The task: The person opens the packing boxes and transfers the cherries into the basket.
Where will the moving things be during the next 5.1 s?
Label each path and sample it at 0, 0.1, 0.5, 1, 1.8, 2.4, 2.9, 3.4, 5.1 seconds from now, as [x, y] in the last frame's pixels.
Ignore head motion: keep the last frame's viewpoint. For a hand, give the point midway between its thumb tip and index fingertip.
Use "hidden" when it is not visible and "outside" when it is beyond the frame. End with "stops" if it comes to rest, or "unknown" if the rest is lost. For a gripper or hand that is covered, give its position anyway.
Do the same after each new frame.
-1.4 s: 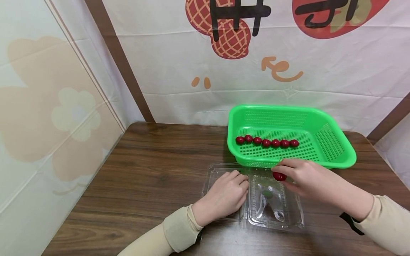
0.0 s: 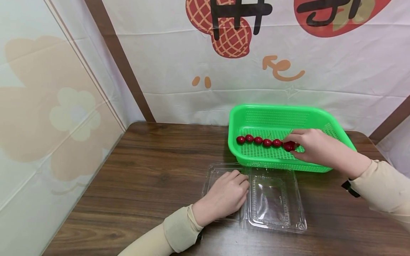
dark red cherry: [290, 146] [290, 145] [292, 141] [294, 137] [298, 133] [300, 131] [301, 132] [303, 135] [305, 144]
right hand: [279, 149] [279, 148] [281, 144] [283, 139] [288, 135] [290, 132] [292, 134] [294, 136] [293, 141]

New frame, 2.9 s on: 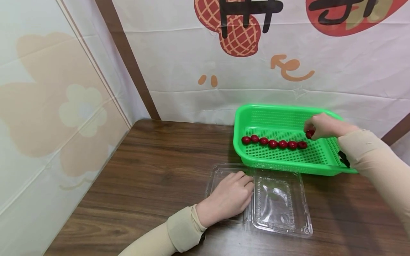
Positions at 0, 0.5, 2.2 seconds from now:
dark red cherry: [309, 134] [311, 137] [312, 146]

